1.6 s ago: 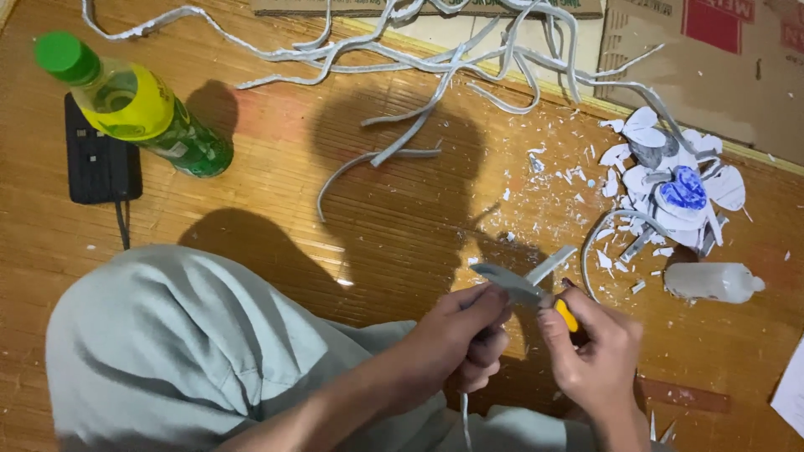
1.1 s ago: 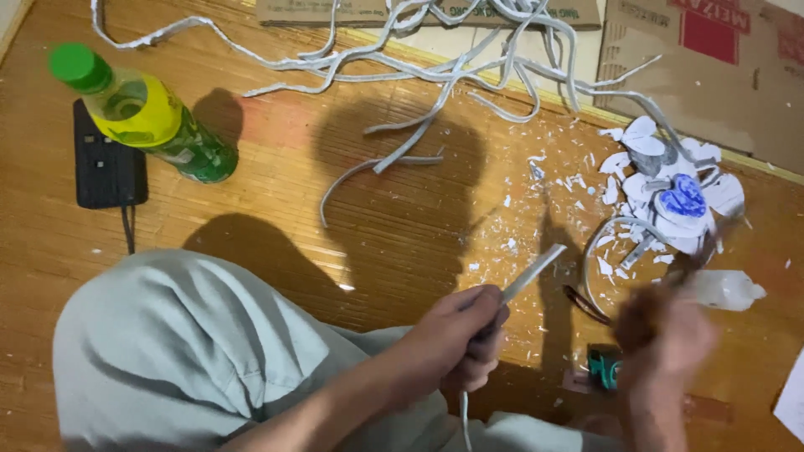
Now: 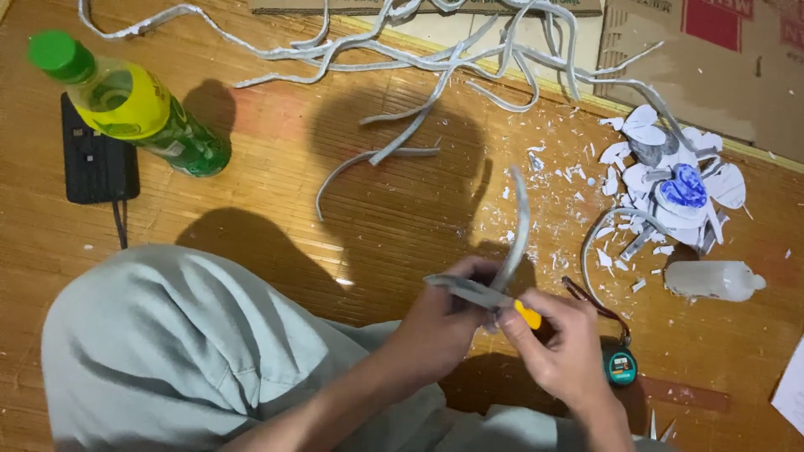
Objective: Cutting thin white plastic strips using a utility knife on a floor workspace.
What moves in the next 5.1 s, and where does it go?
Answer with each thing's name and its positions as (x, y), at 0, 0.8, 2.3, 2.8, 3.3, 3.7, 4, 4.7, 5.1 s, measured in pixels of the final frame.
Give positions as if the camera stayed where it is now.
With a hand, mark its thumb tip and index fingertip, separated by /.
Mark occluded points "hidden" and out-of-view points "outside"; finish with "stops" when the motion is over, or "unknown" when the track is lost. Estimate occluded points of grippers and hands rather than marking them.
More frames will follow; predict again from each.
yellow-handled knife: (500, 303) (520, 295) (620, 272) (597, 281) (502, 299) (510, 297) (517, 300) stops
thin white plastic strip: (510, 266) (516, 279) (537, 286) (512, 279) (491, 314) (502, 311) stops
left hand: (496, 304)/(507, 282) (501, 308)/(518, 299) (516, 313)/(532, 279) (478, 261)/(482, 250) (494, 297)/(508, 313) (499, 311)/(503, 332) (503, 314)/(508, 337) (501, 323)/(509, 332) (498, 320)/(509, 325)
right hand: (504, 318)/(502, 327) (521, 308)/(529, 319) (587, 282)/(570, 270) (617, 308)/(554, 324) (508, 315)/(504, 291) (513, 313)/(542, 236) (520, 320)/(540, 235) stops

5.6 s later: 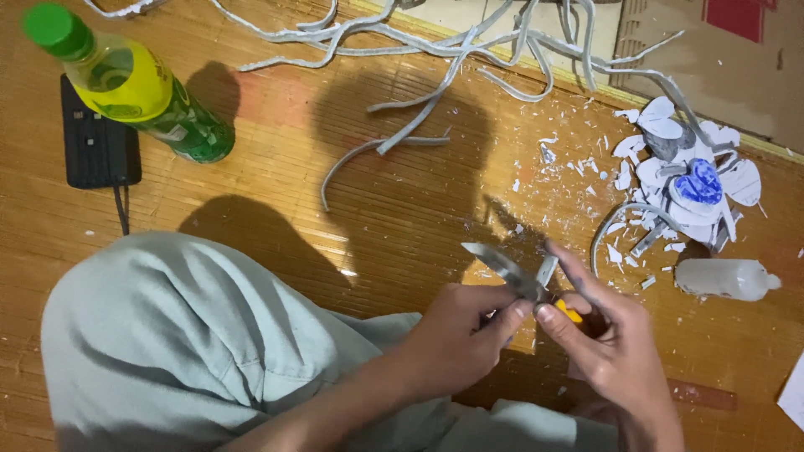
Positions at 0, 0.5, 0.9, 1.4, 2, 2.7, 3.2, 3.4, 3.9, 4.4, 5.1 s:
yellow-handled knife: (538, 294) (529, 304) (529, 300) (537, 294) (547, 291) (542, 303) (539, 295) (529, 293) (526, 290) (521, 280) (530, 281)
thin white plastic strip: (529, 305) (525, 309) (520, 308) (528, 306) (518, 287) (520, 352) (500, 340) (486, 347) stops
left hand: (516, 316)/(519, 333) (518, 325)/(523, 345) (519, 320)/(530, 326) (515, 315)/(519, 334) (520, 296)/(533, 311) (542, 330)/(545, 329) (534, 326)/(544, 313) (518, 308)/(531, 305) (519, 309)/(528, 315) (515, 296)/(525, 309) (518, 307)/(523, 332)
right hand: (538, 313)/(549, 243) (535, 331)/(548, 239) (533, 326)/(546, 239) (544, 320)/(549, 247) (552, 315)/(554, 250) (548, 327)/(548, 255) (545, 318)/(557, 241) (531, 313)/(538, 247) (533, 316)/(536, 258) (531, 315)/(540, 268) (540, 318)/(541, 290)

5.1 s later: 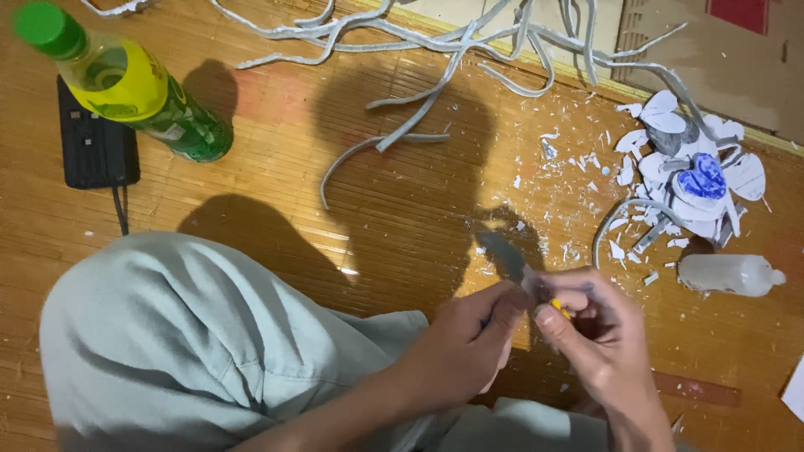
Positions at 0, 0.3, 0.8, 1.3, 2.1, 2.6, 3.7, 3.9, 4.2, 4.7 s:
yellow-handled knife: (529, 280) (509, 303) (517, 303) (506, 319) (509, 311) (499, 323) (502, 314) (500, 314) (511, 311) (501, 317)
thin white plastic strip: (487, 345) (480, 352) (471, 364) (459, 378) (445, 387) (441, 386) (443, 384) (441, 386) (436, 374) (442, 380)
left hand: (516, 307)/(522, 331) (504, 296)/(511, 321) (503, 291)/(510, 315) (505, 318)/(515, 322) (505, 309)/(505, 323) (505, 300)/(506, 329) (501, 297)/(507, 324) (504, 296)/(514, 319) (497, 283)/(512, 303) (505, 292)/(515, 311)
right hand: (539, 317)/(539, 289) (517, 331)/(515, 254) (525, 330)/(527, 254) (519, 347)/(524, 262) (518, 342)/(525, 266) (508, 349)/(510, 269) (510, 336)/(502, 288) (506, 336)/(507, 270) (519, 338)/(529, 259) (511, 342)/(516, 270)

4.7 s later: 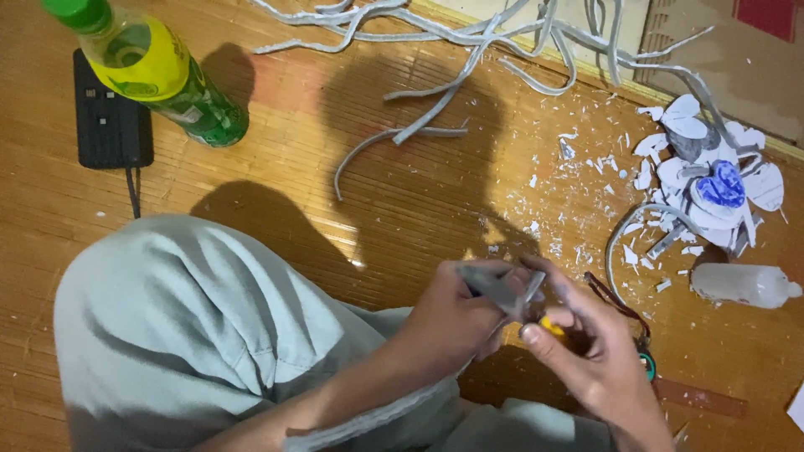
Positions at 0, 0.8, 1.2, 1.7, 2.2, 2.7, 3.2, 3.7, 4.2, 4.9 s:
yellow-handled knife: (519, 310) (519, 306) (523, 312) (516, 298) (519, 295) (519, 299) (520, 304) (513, 295) (517, 298) (523, 301)
left hand: (528, 285)/(537, 305) (527, 277)/(521, 310) (528, 282)/(533, 311) (527, 271)/(533, 298) (516, 286)/(529, 304) (515, 288)/(525, 310) (523, 287)/(540, 307) (514, 262)/(527, 295) (514, 266)/(510, 299) (519, 267)/(518, 308)
right hand: (528, 335)/(536, 262) (528, 328)/(537, 260) (537, 337)/(540, 285) (524, 323)/(539, 254) (523, 324)/(530, 248) (523, 322)/(528, 258) (530, 325)/(545, 338) (516, 321)/(537, 237) (523, 316)/(531, 252) (525, 321)/(534, 254)

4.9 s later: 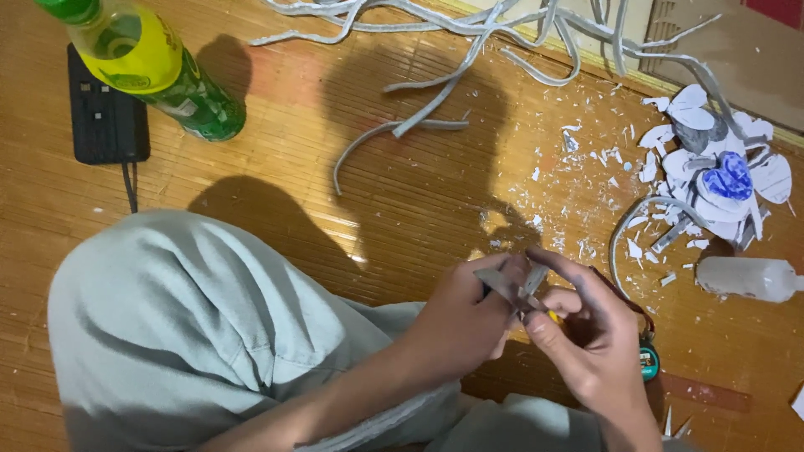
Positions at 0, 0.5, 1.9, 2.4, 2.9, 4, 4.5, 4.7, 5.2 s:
yellow-handled knife: (524, 301) (524, 300) (540, 313) (517, 294) (528, 299) (535, 295) (615, 308) (535, 313) (529, 308)
thin white plastic strip: (455, 377) (462, 374) (458, 377) (474, 372) (482, 377) (481, 380) (481, 365) stops
left hand: (520, 267)/(519, 308) (522, 273)/(521, 301) (533, 278)/(539, 318) (508, 292)/(521, 306) (517, 300)/(514, 313) (526, 304)/(519, 315) (521, 288)/(532, 311) (531, 272)/(549, 293) (506, 321)/(542, 290)
right hand: (526, 321)/(535, 253) (530, 322)/(542, 255) (548, 332)/(551, 266) (520, 311)/(539, 254) (528, 316)/(553, 266) (531, 316)/(556, 268) (617, 287)/(640, 224) (530, 328)/(566, 240) (525, 321)/(544, 250)

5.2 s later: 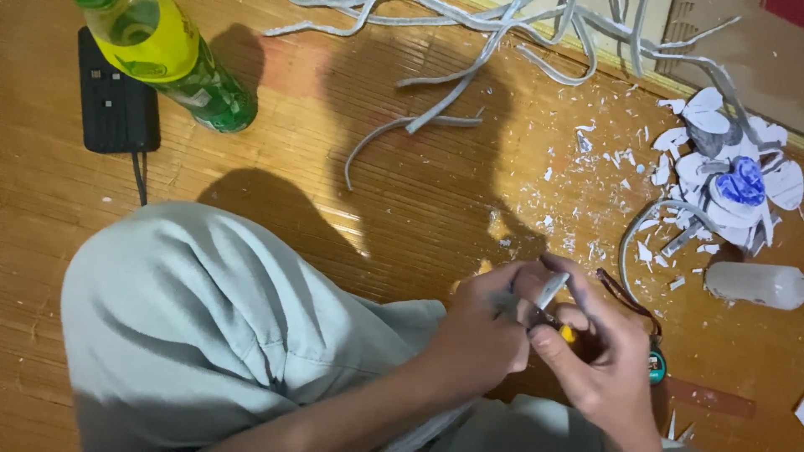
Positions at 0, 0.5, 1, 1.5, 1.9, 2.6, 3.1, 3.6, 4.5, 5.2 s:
yellow-handled knife: (538, 318) (532, 302) (541, 302) (547, 301) (576, 295) (547, 299) (551, 293) (540, 305) (550, 310) (546, 308)
thin white plastic strip: (490, 377) (491, 380) (492, 380) (499, 379) (482, 362) (494, 378) (491, 374) (481, 368) (480, 384) (462, 387)
left hand: (515, 331)/(552, 301) (516, 304)/(536, 315) (531, 292)/(540, 301) (540, 302)/(549, 298) (538, 266)/(539, 284) (537, 304)/(548, 288) (539, 295)/(546, 296) (537, 287)/(534, 294) (550, 295)/(548, 314) (559, 291)/(574, 322)
right hand: (533, 331)/(553, 260) (533, 321)/(547, 264) (542, 318)/(556, 255) (550, 317)/(563, 263) (574, 312)/(589, 254) (542, 313)/(566, 257) (546, 310)/(568, 259) (539, 317)/(572, 243) (548, 330)/(557, 266) (549, 332)/(555, 289)

